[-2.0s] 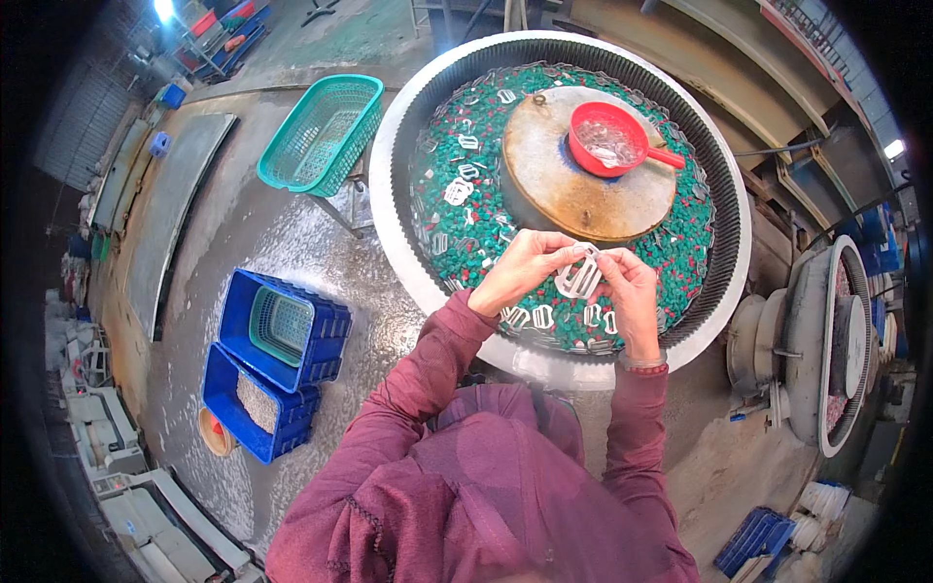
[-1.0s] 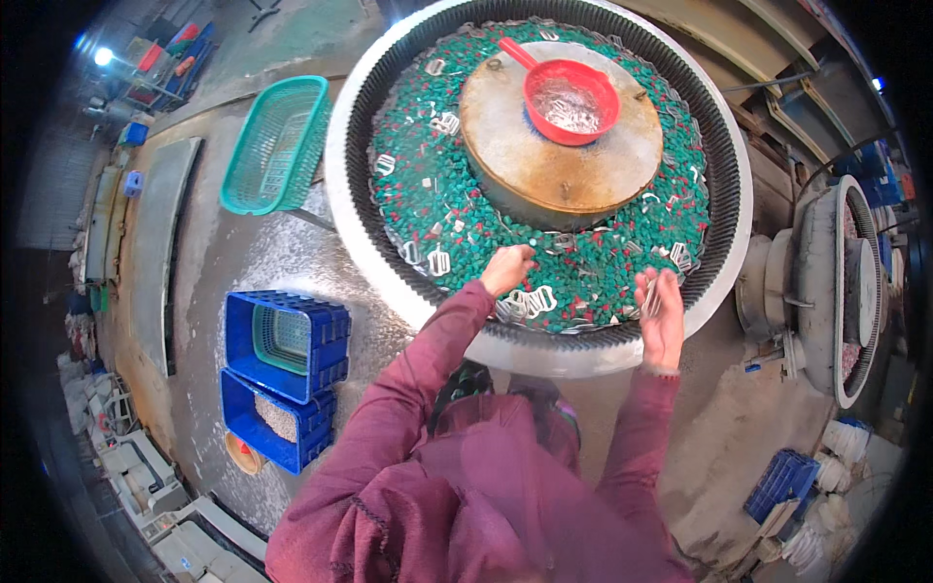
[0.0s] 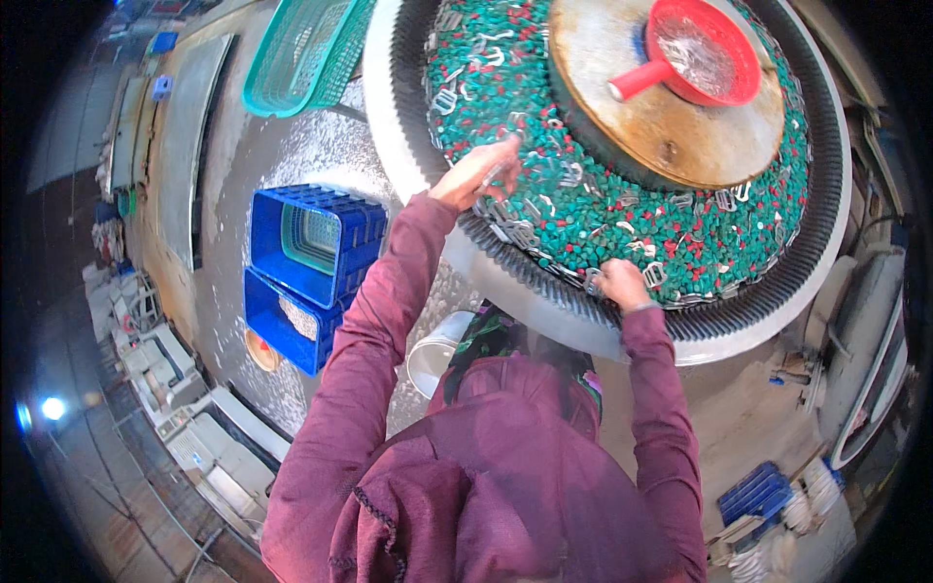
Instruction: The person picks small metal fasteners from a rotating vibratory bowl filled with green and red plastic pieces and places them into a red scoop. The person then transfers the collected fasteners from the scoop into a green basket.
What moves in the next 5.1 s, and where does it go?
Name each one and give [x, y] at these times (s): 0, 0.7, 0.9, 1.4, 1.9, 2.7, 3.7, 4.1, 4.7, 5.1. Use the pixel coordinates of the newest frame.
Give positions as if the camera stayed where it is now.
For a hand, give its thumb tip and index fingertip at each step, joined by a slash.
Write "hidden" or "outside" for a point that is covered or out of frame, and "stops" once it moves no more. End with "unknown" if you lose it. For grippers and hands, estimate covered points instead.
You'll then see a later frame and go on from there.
bunch of metal fasteners: [595, 280] [631, 266] [629, 261] [688, 168] hidden hidden hidden hidden hidden hidden
bunch of metal fasteners: [497, 172] [531, 199] [578, 195] [665, 109] hidden hidden hidden hidden hidden hidden
bunch of metal fasteners: hidden hidden hidden hidden hidden [609, 286] [580, 225] [565, 195] [566, 234] [728, 68]
bunch of metal fasteners: hidden hidden hidden hidden hidden [648, 263] [625, 241] [616, 233] [650, 271] [749, 112]
left hand: [519, 147]/[517, 169] [537, 210]/[523, 192] [576, 197]/[568, 194] [687, 78]/[659, 91] [587, 179]/[572, 156] [586, 288]/[585, 284] [559, 261]/[557, 260] [542, 214]/[552, 203] [554, 244]/[554, 236] [730, 77]/[704, 62]
right hand: [602, 276]/[606, 273] [641, 276]/[641, 241] [635, 269]/[635, 224] [708, 143]/[686, 128] [687, 196]/[682, 195] [645, 268]/[652, 240] [637, 268]/[642, 272] [621, 238]/[626, 219] [649, 263]/[647, 259] [761, 103]/[757, 88]

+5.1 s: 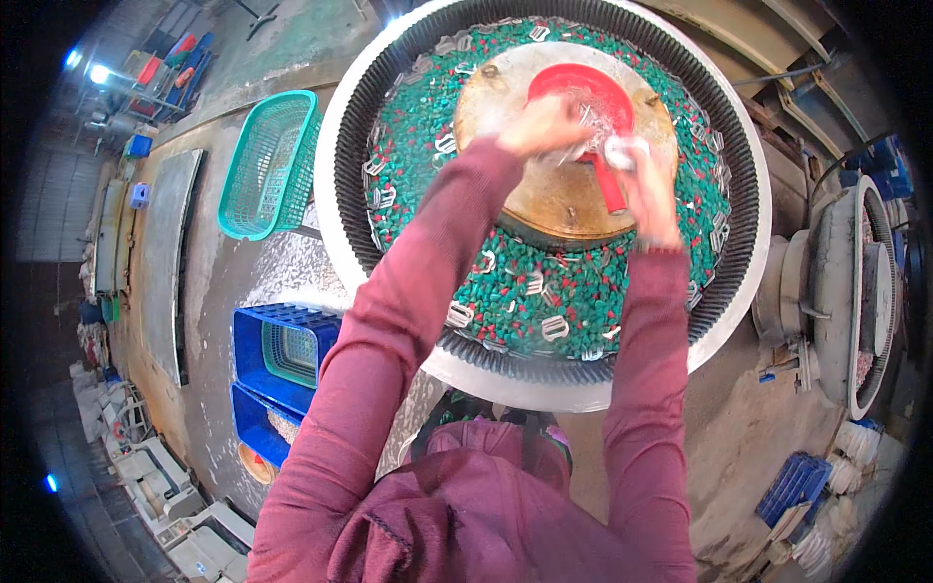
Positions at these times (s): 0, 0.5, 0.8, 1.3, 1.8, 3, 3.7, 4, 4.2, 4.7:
bunch of metal fasteners: hidden [579, 314] [565, 319] [557, 316] hidden [616, 170] hidden hidden hidden hidden
bunch of metal fasteners: hidden hidden hidden [469, 284] [458, 298] [507, 245] hidden hidden hidden hidden
bunch of metal fasteners: hidden hidden hidden hidden hidden hidden hidden hidden [478, 311] [472, 263]
left hand: [592, 132]/[572, 128] [489, 336]/[475, 310] [492, 306]/[489, 296] [479, 299]/[474, 286] [465, 298]/[471, 293] [498, 245]/[481, 243] [504, 243]/[490, 229] [473, 335]/[484, 325] [468, 319]/[475, 306] [457, 259]/[474, 253]
right hand: [626, 140]/[622, 127] [581, 331]/[598, 305] [573, 334]/[576, 307] [556, 316]/[557, 304] [511, 341]/[509, 332] [628, 146]/[611, 148] [574, 285]/[573, 269] [501, 298]/[504, 266] [527, 323]/[530, 289] [507, 329]/[496, 307]

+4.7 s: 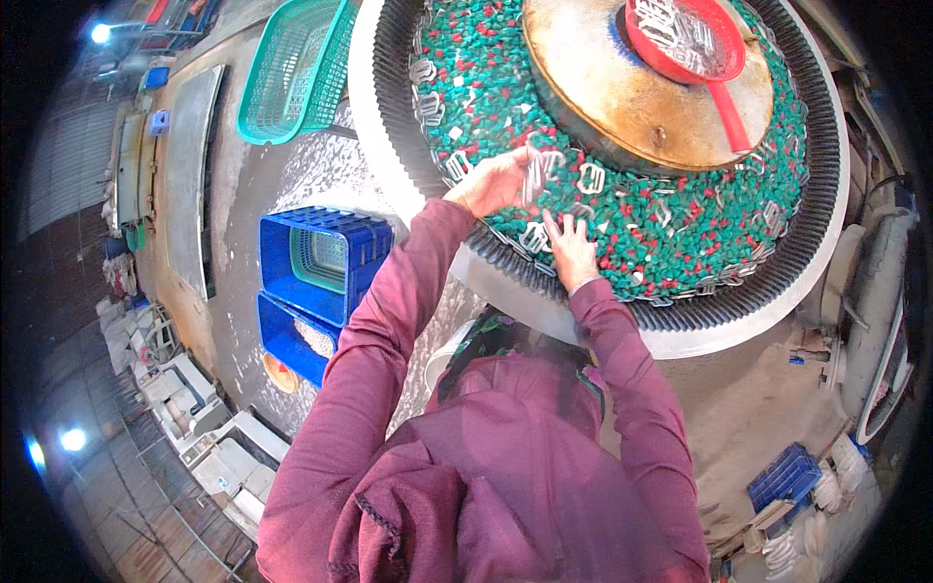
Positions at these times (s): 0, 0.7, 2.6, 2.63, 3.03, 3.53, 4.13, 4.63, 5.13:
bunch of metal fasteners: [538, 172] hidden [565, 256] [574, 237] [644, 20] hidden hidden hidden hidden
bunch of metal fasteners: [536, 236] [647, 244] hidden hidden hidden hidden hidden hidden hidden
bunch of metal fasteners: hidden hidden hidden hidden hidden hidden hidden [542, 232] [577, 168]
left hand: [522, 165]/[541, 161] [540, 240]/[544, 232] [556, 267]/[565, 258] [565, 253]/[576, 243] [680, 4]/[676, 4] [556, 286]/[557, 277] [565, 273]/[563, 266] [559, 217]/[564, 225] [599, 278]/[598, 272]
right hand: [562, 250]/[553, 224] [635, 264]/[648, 235] [591, 232]/[604, 203] [588, 235]/[601, 205] [604, 290]/[594, 267] [591, 244]/[599, 204] [608, 279]/[608, 279] [620, 288]/[607, 276] [656, 269]/[655, 261]

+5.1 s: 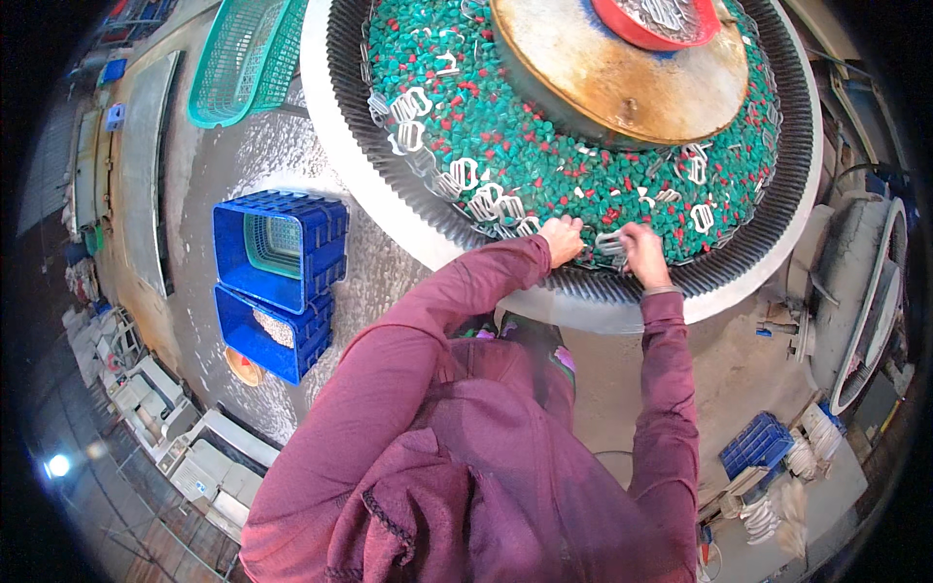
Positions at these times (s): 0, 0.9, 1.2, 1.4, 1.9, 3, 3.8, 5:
bunch of metal fasteners: [546, 136] outside hidden hidden hidden hidden hidden hidden
bunch of metal fasteners: hidden hidden hidden hidden [524, 192] [606, 223] [700, 56] hidden
left hand: [565, 251]/[564, 245] outside [504, 212]/[506, 193] [501, 224]/[517, 205] [524, 184]/[531, 171] [599, 211]/[596, 209] [659, 27]/[640, 16] [544, 234]/[529, 221]
right hand: [624, 241]/[623, 233] [714, 48]/[709, 39] [595, 222]/[607, 189] [574, 240]/[580, 205] [568, 256]/[571, 244] [620, 228]/[615, 202] [707, 55]/[697, 40] [575, 260]/[588, 256]

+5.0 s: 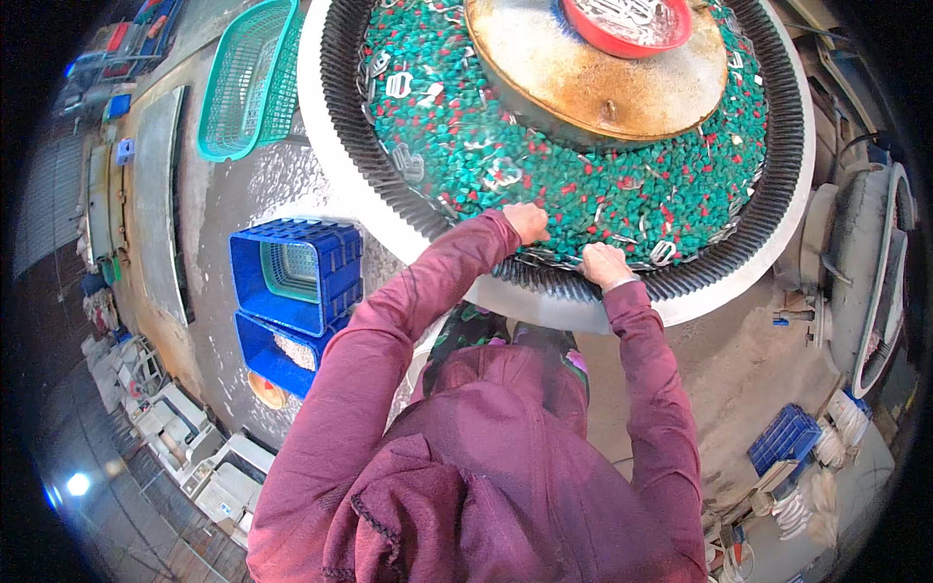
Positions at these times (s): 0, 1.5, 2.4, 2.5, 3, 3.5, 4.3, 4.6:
bunch of metal fasteners: hidden [577, 217] [643, 12] hidden hidden hidden hidden hidden
left hand: [546, 243]/[531, 232] [563, 239]/[559, 211] [492, 175]/[489, 157] [514, 120]/[522, 112] [513, 172]/[510, 156] [451, 165]/[455, 157] [510, 210]/[495, 183] [510, 202]/[516, 190]
right hand: [579, 267]/[591, 261] [589, 210]/[573, 202] [652, 15]/[683, 1] [654, 47]/[672, 15] [608, 201]/[605, 179] [556, 199]/[570, 161] [558, 226]/[559, 200] [571, 239]/[566, 224]

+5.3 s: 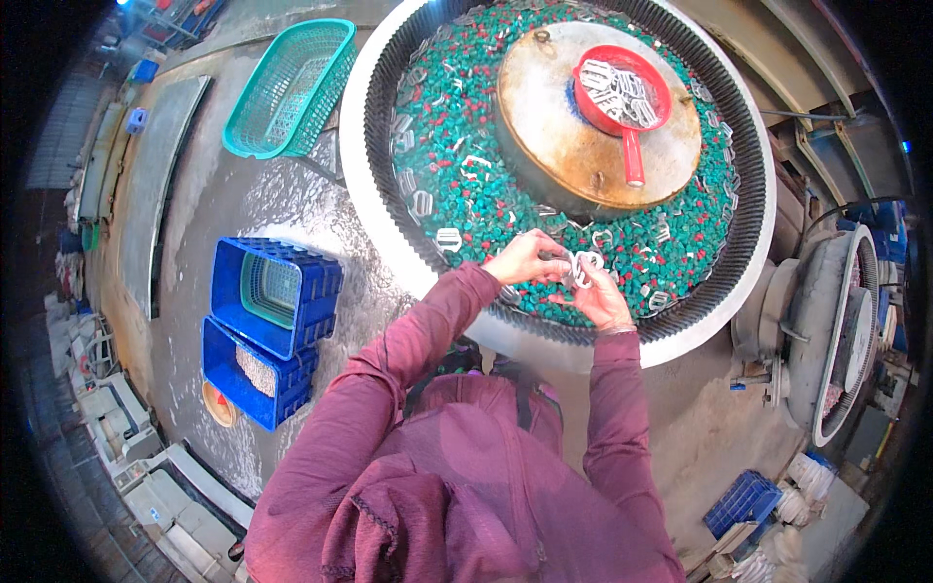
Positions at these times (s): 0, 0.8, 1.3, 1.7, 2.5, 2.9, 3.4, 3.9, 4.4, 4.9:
bunch of metal fasteners: [582, 270] [621, 90] hidden hidden hidden hidden hidden hidden hidden hidden
bunch of metal fasteners: hidden hidden hidden hidden [555, 254] [571, 256] [578, 233] [635, 88] hidden hidden
left hand: [559, 268]/[557, 253] [621, 83]/[604, 74] [495, 289]/[495, 284] [480, 272]/[480, 267] [502, 244]/[521, 230] [543, 238]/[548, 228] [565, 235]/[562, 227] [625, 75]/[619, 66] [499, 233]/[500, 207] [495, 251]/[497, 247]
right hand: [587, 259]/[567, 257] [638, 114]/[644, 111] [502, 253]/[517, 222] [525, 290]/[531, 268] [557, 269]/[568, 243] [582, 256]/[583, 246] [601, 232]/[592, 220] [651, 99]/[654, 102] [568, 255]/[579, 238] [566, 315]/[563, 306]

